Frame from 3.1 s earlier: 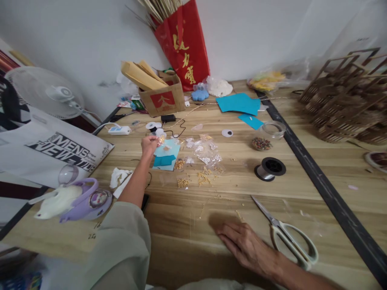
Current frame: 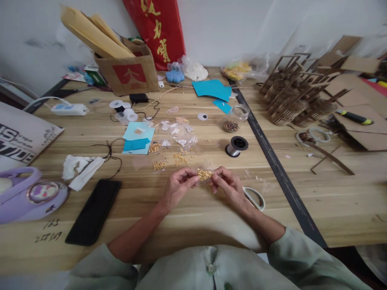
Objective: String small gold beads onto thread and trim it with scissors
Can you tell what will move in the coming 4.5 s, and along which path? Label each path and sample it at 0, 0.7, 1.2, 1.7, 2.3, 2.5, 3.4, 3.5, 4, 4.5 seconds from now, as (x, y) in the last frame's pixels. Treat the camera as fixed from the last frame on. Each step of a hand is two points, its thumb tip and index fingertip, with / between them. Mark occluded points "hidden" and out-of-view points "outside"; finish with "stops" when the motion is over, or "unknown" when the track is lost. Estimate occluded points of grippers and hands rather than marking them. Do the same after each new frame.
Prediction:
small clear bag of gold beads: (205, 174) (202, 174) (200, 177) (198, 183) (199, 181) (198, 184) (202, 181) (202, 181) (202, 183) (203, 185)
left hand: (200, 179)/(196, 177) (197, 175)/(197, 178) (197, 174)/(197, 174) (200, 178)/(197, 183) (200, 176)/(195, 181) (200, 177)/(194, 182) (204, 172)/(195, 180) (205, 172)/(198, 180) (208, 179)/(202, 183) (209, 182)/(204, 184)
right hand: (213, 176)/(212, 181) (211, 178)/(211, 183) (204, 184)/(205, 192) (206, 182)/(205, 185) (205, 186)/(204, 189) (204, 187)/(204, 190) (209, 179)/(208, 189) (209, 179)/(208, 189) (207, 181)/(206, 184) (208, 181)/(206, 184)

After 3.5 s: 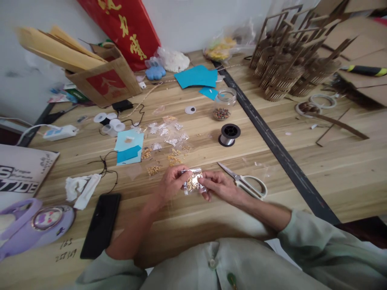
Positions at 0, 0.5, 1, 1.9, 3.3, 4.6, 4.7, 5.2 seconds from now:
left hand: (194, 171)/(191, 180) (199, 179)/(194, 182) (200, 181)/(196, 183) (198, 182)/(195, 184) (202, 186)/(198, 179) (188, 184)/(195, 169) (189, 183)/(194, 166) (195, 181)/(195, 183)
right hand: (199, 179)/(201, 188) (198, 181)/(200, 182) (199, 180)/(200, 183) (198, 181)/(200, 184) (201, 178)/(202, 181) (204, 173)/(205, 176) (204, 173)/(205, 176) (199, 181)/(199, 182)

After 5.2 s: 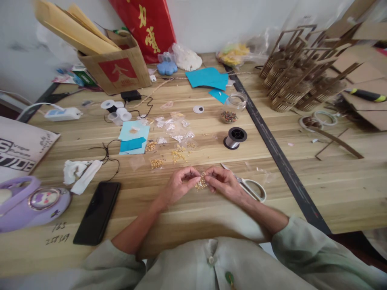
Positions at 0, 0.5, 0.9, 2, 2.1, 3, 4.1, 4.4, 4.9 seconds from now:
small clear bag of gold beads: (201, 182) (200, 181) (200, 182) (196, 176) (196, 176) (200, 177) (209, 188) (208, 181) (202, 180)
left hand: (200, 178)/(199, 180) (200, 177)/(197, 180) (198, 172)/(197, 180) (201, 177)/(199, 168) (202, 178)/(199, 169) (194, 169)/(199, 175) (210, 186)/(217, 179) (206, 178)/(213, 174) (213, 191)/(215, 177)
right hand: (205, 178)/(204, 179) (203, 180)/(203, 181) (204, 179)/(204, 181) (203, 177)/(204, 181) (203, 177)/(203, 180) (208, 172)/(210, 182) (210, 182)/(209, 178) (216, 177)/(214, 177) (213, 182)/(209, 182)

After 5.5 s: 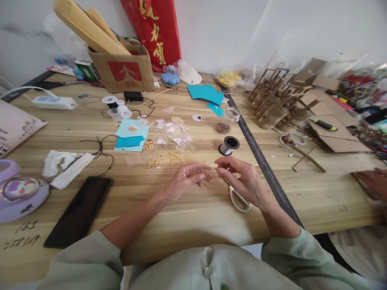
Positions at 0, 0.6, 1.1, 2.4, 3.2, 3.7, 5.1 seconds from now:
small clear bag of gold beads: (200, 175) (194, 172) (193, 178) (191, 179) stops
white-handled scissors: (234, 192) (234, 186) (236, 184) (207, 173) stops
left hand: (208, 176)/(213, 169) (199, 170)/(201, 167) (198, 173)/(201, 173) (207, 186)/(207, 184) (206, 183)/(202, 182) (208, 181)/(202, 182) (208, 182)/(204, 179)
right hand: (222, 170)/(217, 166) (245, 197)/(237, 186) (246, 197)/(234, 180) (210, 183)/(203, 168) (208, 180)/(202, 165) (208, 178)/(205, 163) (207, 179)/(203, 166)

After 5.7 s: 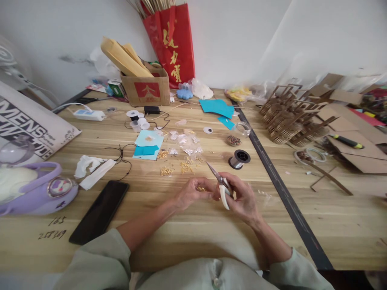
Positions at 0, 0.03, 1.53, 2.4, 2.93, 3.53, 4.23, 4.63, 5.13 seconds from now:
small clear bag of gold beads: (202, 188) (202, 189) (191, 169) (194, 174) (195, 175) (195, 175) (197, 174) (200, 178) (200, 177)
left hand: (218, 197)/(216, 194) (217, 197)/(216, 194) (195, 162)/(193, 161) (203, 171)/(201, 172) (203, 171)/(201, 172) (203, 171)/(201, 172) (202, 169)/(200, 171) (205, 173)/(203, 175) (202, 169)/(204, 172)
right hand: (220, 190)/(218, 178) (220, 190)/(218, 177) (223, 190)/(221, 173) (215, 198)/(213, 181) (218, 196)/(213, 183) stops

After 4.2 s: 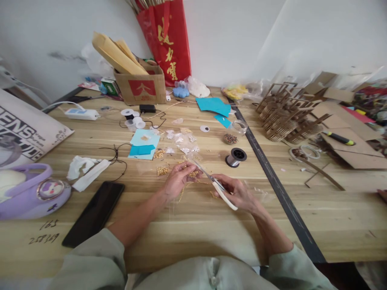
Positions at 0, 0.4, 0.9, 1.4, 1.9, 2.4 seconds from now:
small clear bag of gold beads: (193, 173) (197, 177) (196, 176) (198, 180) (197, 179) (192, 171)
white-handled scissors: (214, 181) (214, 182) (214, 181) (214, 182) (214, 180) (226, 171)
left hand: (198, 168)/(196, 170) (201, 172)/(199, 174) (199, 168)/(200, 171) (201, 173)/(203, 177) (201, 170)/(204, 174) (194, 167)/(196, 164)
right hand: (213, 194)/(209, 181) (211, 194)/(207, 181) (212, 192)/(208, 179) (211, 193)/(208, 180) (212, 188)/(209, 177) (226, 177)/(226, 168)

